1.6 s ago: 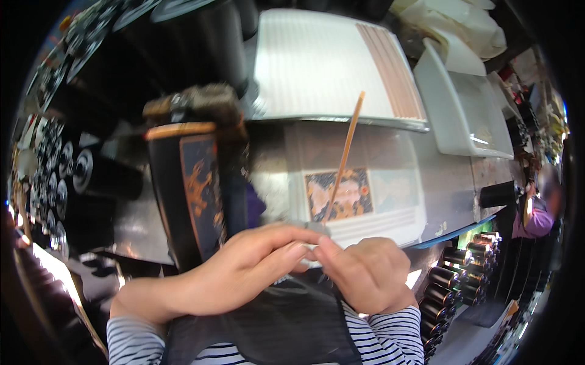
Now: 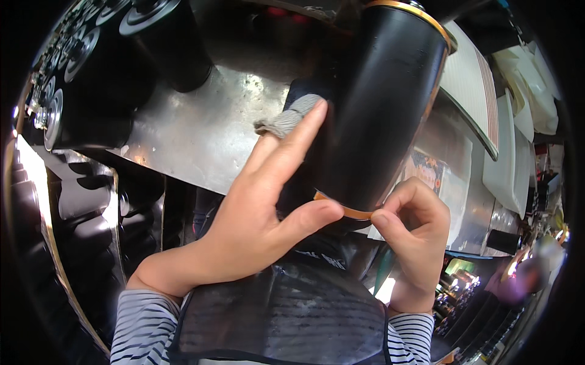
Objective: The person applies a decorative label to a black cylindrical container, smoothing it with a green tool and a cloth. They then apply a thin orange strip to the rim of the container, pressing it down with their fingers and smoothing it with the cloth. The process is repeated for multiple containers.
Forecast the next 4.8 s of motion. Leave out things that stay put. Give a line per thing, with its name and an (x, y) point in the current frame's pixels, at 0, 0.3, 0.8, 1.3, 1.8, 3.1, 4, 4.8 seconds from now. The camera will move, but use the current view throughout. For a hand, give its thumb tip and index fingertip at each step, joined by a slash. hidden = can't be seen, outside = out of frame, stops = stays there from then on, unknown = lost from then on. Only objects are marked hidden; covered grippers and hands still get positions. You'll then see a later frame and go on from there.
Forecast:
black bottle with dragon label: (384, 109) (376, 105) (386, 106) (377, 121) (370, 120) (368, 122) (380, 122) (378, 123)
green squeegee: (384, 269) (386, 267) (384, 264) (390, 263) (396, 256) (396, 257) (390, 268) (384, 261)
thin orange strip: (349, 211) (382, 208) (369, 215) (334, 206) (302, 190) (325, 204) (343, 209) (330, 208)
left hand: (333, 200)/(309, 114) (318, 231)/(355, 218) (316, 240)/(345, 227) (327, 205)/(316, 113) (347, 227)/(388, 213) (336, 235)/(369, 230) (341, 204)/(335, 110) (312, 215)/(311, 149)
right hand: (369, 212)/(385, 215) (371, 214)/(389, 215) (372, 212)/(385, 214) (368, 214)/(376, 211) (396, 194)/(382, 200) (386, 207)/(379, 208) (376, 212)/(379, 210) (364, 213)/(372, 212)

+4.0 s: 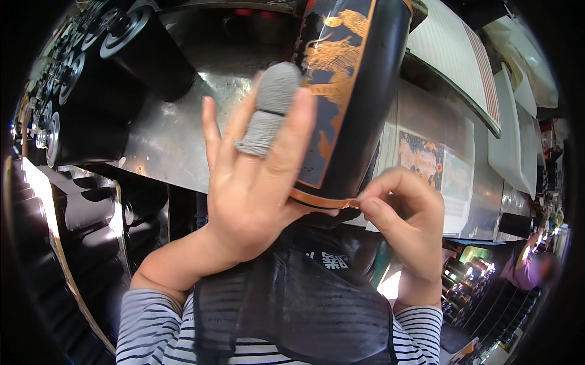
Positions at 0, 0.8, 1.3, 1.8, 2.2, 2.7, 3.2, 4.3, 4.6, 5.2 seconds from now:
black bottle with dragon label: (346, 102) (343, 103) (340, 102) (331, 103) (326, 106) (340, 88) (351, 86) (331, 89) (315, 92) (342, 93)
green squeegee: (381, 263) (373, 256) (385, 262) (388, 262) (373, 269) (382, 262) (386, 254) (369, 218) (368, 217) (394, 215)
thin orange strip: (322, 201) (308, 201) (324, 203) (301, 203) (308, 207) (341, 203) (355, 201) (315, 204) (292, 205) (331, 203)
left hand: (323, 197)/(295, 97) (294, 209)/(280, 141) (320, 204)/(316, 123) (304, 228)/(341, 223) (282, 216)/(273, 165) (303, 218)/(346, 159) (359, 226)/(300, 66) (318, 208)/(317, 82) (298, 203)/(249, 93) (330, 191)/(334, 54)
right hand: (361, 202)/(365, 200) (346, 203)/(356, 202) (360, 204)/(362, 201) (376, 205)/(362, 195) (342, 216)/(351, 214) (370, 201)/(373, 192) (362, 209)/(372, 197) (375, 207)/(381, 191) (373, 201)/(378, 188) (402, 204)/(408, 188)

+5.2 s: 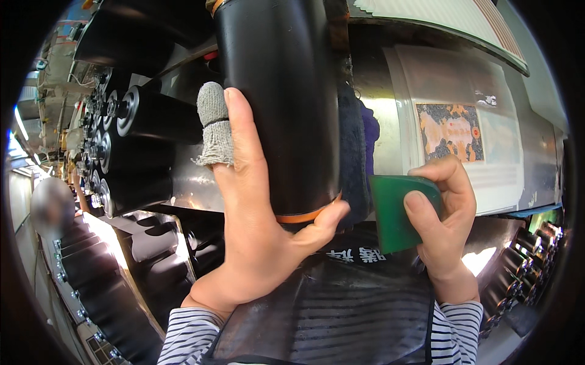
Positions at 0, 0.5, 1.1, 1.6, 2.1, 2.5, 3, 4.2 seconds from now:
black bottle with dragon label: (283, 108) (281, 110) (288, 114) (288, 114) (281, 113) (279, 114) (277, 115) (260, 94)
green squeegee: (402, 212) (399, 215) (369, 223) (371, 218) (373, 211) (373, 213) (371, 213) (434, 59)
thin orange strip: (302, 217) (305, 218) (295, 219) (297, 219) (295, 221) (295, 221) (294, 222) (265, 163)
left hand: (324, 199)/(237, 88) (326, 215)/(229, 95) (309, 204)/(229, 118) (308, 206)/(226, 116) (312, 211)/(208, 114) (315, 204)/(217, 108) (320, 235)/(223, 114) (199, 56)/(240, 56)
right hand: (408, 198)/(417, 176) (402, 203)/(413, 179) (370, 205)/(380, 186) (370, 198)/(380, 184) (374, 194)/(383, 179) (373, 198)/(381, 181) (372, 196)/(377, 179) outside/(428, 1)

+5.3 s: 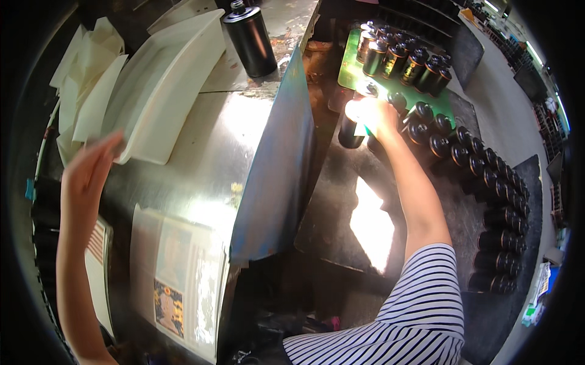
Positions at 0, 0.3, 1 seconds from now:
green squeegee: (367, 132) (350, 161) (258, 286)
plain black bottle: (250, 41) (250, 41) outside
left hand: (109, 154)/(117, 135) (233, 8)/outside unknown
right hand: (361, 107)/(364, 110) (349, 108)/(357, 113) (223, 272)/(228, 269)

